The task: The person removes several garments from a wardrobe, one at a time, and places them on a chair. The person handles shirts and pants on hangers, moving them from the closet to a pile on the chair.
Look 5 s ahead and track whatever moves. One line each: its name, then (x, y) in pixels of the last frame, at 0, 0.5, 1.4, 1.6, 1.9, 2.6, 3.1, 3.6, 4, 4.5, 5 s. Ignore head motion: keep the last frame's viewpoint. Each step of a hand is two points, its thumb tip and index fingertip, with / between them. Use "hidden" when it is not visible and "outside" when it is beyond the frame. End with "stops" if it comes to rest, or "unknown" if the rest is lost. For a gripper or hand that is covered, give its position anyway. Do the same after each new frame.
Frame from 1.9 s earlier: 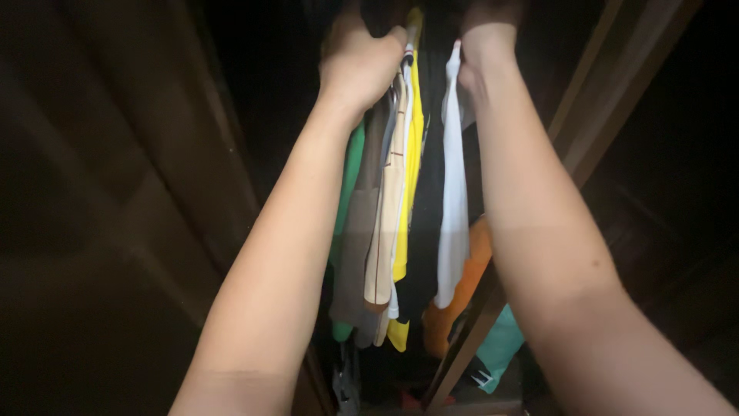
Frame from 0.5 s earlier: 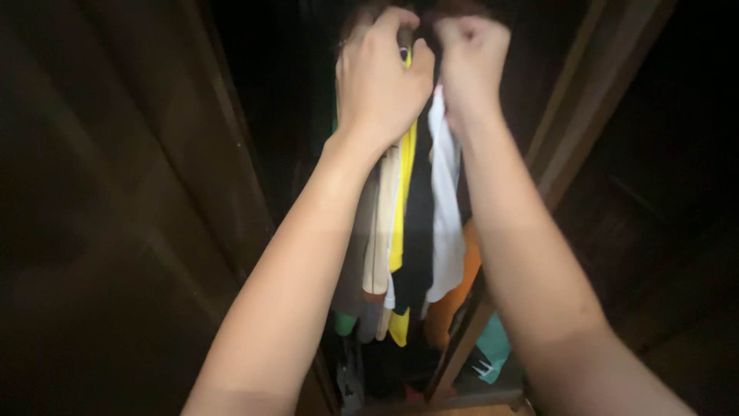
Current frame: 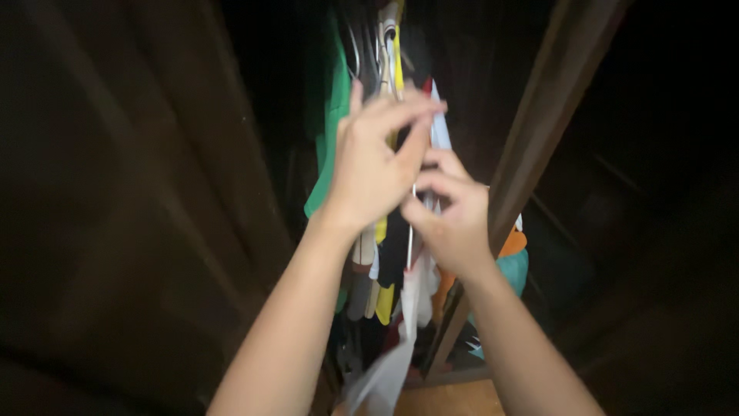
white red-trimmed shirt on hanger: (416, 289) (424, 386) outside outside outside outside hidden hidden hidden hidden hidden
left hand: (426, 124)/(439, 107) (441, 293)/(464, 279) outside outside outside unknown
right hand: (400, 198)/(399, 187) (423, 345)/(426, 344) outside outside outside unknown

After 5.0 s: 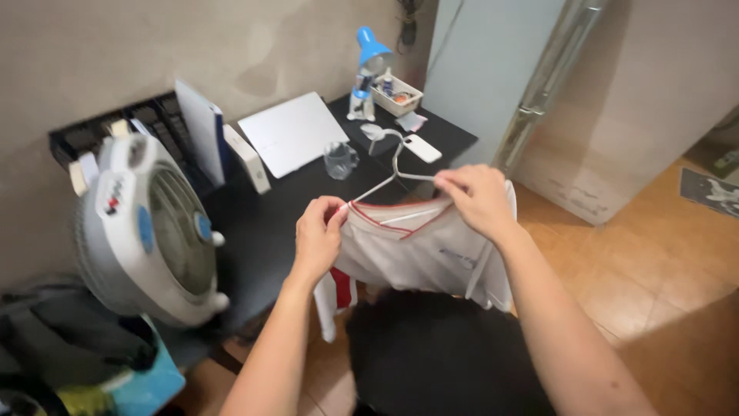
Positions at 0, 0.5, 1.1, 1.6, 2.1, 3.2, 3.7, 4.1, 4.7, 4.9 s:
white red-trimmed shirt on hanger: (416, 254) (344, 217) (333, 243) (346, 246) (344, 255) (336, 246) (336, 246) hidden hidden hidden
left hand: (342, 212)/(342, 210) (283, 165)/(281, 166) (269, 221)/(266, 222) (282, 250)/(280, 244) (299, 263)/(283, 250) (396, 285)/(394, 273) outside outside unknown
right hand: (440, 187)/(440, 184) (367, 188)/(380, 161) (332, 280)/(339, 259) (323, 291)/(329, 270) (325, 295)/(329, 272) (396, 304)/(407, 290) outside unknown

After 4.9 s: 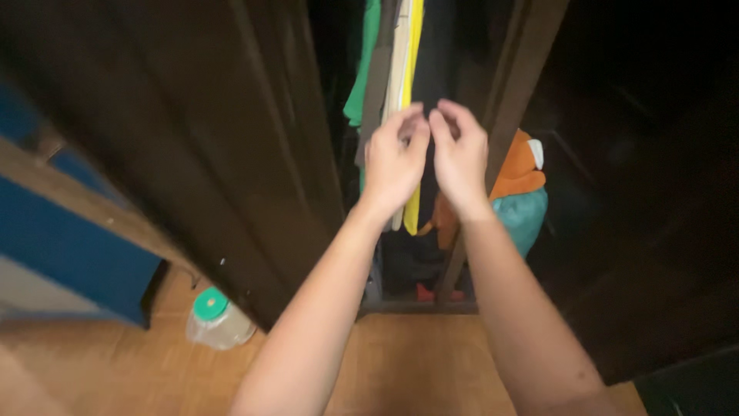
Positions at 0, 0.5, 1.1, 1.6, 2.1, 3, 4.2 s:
black printed T-shirt on hanger: (436, 75) (436, 75) (436, 75) (434, 94) (435, 89) (459, 150) (483, 304)
left hand: (423, 126)/(418, 107) outside outside outside outside (455, 40)/(457, 4) (412, 214)/(411, 214)
right hand: (435, 115)/(441, 103) outside outside outside outside (475, 128)/(469, 91) (558, 244)/(544, 241)

